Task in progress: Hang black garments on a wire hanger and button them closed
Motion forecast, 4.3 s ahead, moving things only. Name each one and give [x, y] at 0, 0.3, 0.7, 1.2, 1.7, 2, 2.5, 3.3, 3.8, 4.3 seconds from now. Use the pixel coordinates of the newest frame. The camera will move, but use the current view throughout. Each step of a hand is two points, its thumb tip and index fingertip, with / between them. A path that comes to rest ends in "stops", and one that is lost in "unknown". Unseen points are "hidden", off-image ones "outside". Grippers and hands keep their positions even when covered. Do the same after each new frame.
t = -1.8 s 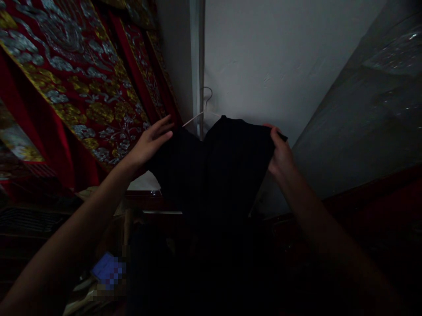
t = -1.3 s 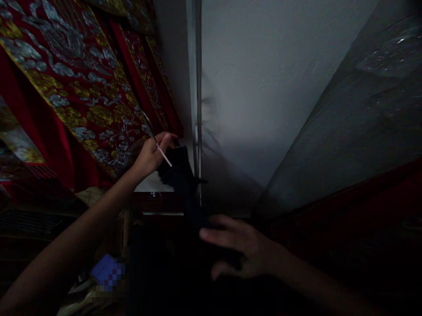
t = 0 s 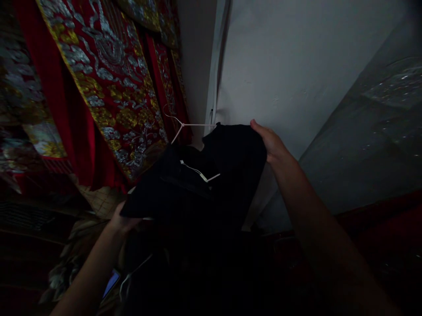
black garment: [201, 197] [202, 194] [210, 201] [206, 207] [205, 206] [205, 207] [204, 207] [214, 207] stops
pink wire hanger: [191, 147] [199, 142] [214, 156] [218, 155] stops
right hand: [251, 119]/[247, 127] [255, 118]/[249, 128] [275, 155]/[265, 161] [249, 215]/[248, 213] [211, 223]/[210, 228] [209, 226]/[209, 232] [209, 229]/[208, 233] [208, 234]/[209, 243] [217, 223]/[214, 233] [227, 160]/[222, 166]

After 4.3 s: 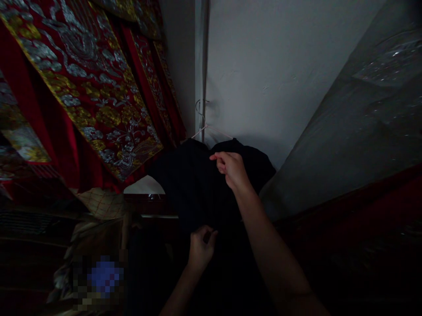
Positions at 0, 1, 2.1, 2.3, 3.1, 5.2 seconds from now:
black garment: [208, 197] [208, 198] [203, 197] [198, 195] [202, 197] [205, 203]
left hand: [216, 230]/[216, 237] [203, 156]/[205, 157] [186, 135]/[185, 137] [141, 147]/[142, 150] [169, 153]/[159, 151] unknown
right hand: [216, 153]/[211, 159] [211, 161]/[209, 169] [210, 183]/[208, 192] [213, 193]/[212, 202] [214, 208]/[214, 219] [227, 212]/[225, 224]

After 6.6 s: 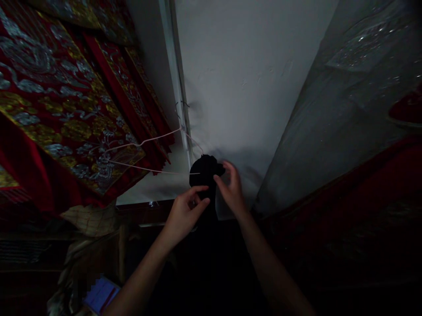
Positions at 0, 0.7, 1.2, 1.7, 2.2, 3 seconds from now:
black garment: [210, 215] [195, 213] [196, 240] [192, 236] [188, 231] [187, 234]
left hand: [209, 198]/[208, 188] [173, 175]/[171, 180] [171, 192]/[160, 182] [191, 230]/[193, 211] [164, 228]/[168, 221] [135, 214]/[144, 213]
right hand: [217, 177]/[223, 166] [212, 157]/[212, 163] [217, 199]/[221, 202] unknown

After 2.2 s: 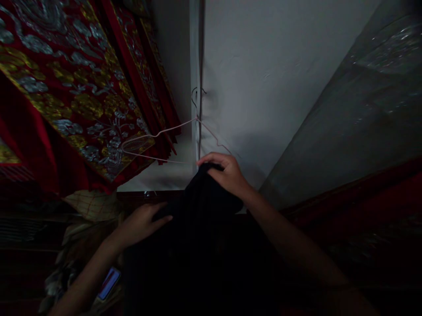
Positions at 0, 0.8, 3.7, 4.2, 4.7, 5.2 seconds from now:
black garment: [198, 224] [194, 226] [178, 222] [168, 244] [199, 196] [196, 193]
pink wire hanger: [188, 144] [188, 144] [145, 165] [171, 195] [215, 145] [195, 145]
left hand: [171, 219]/[175, 212] [141, 202]/[150, 202] [154, 145]/[156, 148] [196, 160]/[185, 161] [151, 179]/[165, 181] [170, 202]/[165, 195]
right hand: [206, 169]/[196, 167] [223, 169]/[217, 170] [218, 283]/[184, 242] [206, 189]/[202, 161] [232, 166]/[243, 139] [226, 169]/[226, 137]

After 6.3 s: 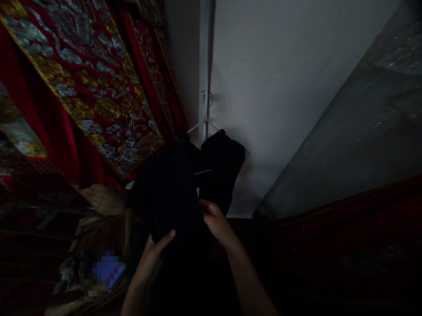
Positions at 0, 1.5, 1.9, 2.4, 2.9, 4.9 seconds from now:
black garment: [191, 197] [195, 195] [210, 191] stops
left hand: [173, 228]/[167, 219] [178, 222]/[171, 215] [205, 222]/[209, 222] [214, 223]/[215, 227] [208, 160]/[210, 150] [180, 194]/[181, 197]
right hand: [193, 206]/[189, 210] [207, 220]/[210, 229] [209, 219]/[206, 226] [218, 155]/[214, 161] [219, 152]/[216, 159] [217, 203]/[220, 210]

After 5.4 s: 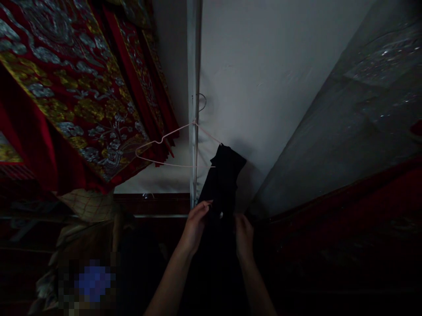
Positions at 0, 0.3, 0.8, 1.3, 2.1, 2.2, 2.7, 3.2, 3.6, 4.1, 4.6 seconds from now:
black garment: [218, 211] [213, 206] [211, 202] [212, 224] [185, 246] [184, 250] [178, 225] [186, 228] [195, 227] [202, 222] [195, 209]
left hand: [210, 205]/[212, 205] [192, 212]/[191, 218] [182, 214]/[181, 217] [187, 213]/[188, 215] [176, 214]/[179, 196] [175, 213]/[182, 205] [151, 213]/[146, 221] [155, 221]/[154, 228] [160, 175]/[163, 177] [146, 173]/[156, 169] [171, 150]/[177, 141]
right hand: [235, 213]/[235, 219] [219, 174]/[235, 160] [228, 149]/[226, 153] [227, 181]/[226, 181] [185, 232]/[174, 216] [192, 233]/[177, 220] [207, 169]/[203, 157] [217, 176]/[207, 174] [229, 181]/[216, 178] [223, 180]/[213, 178] [215, 190]/[204, 179]

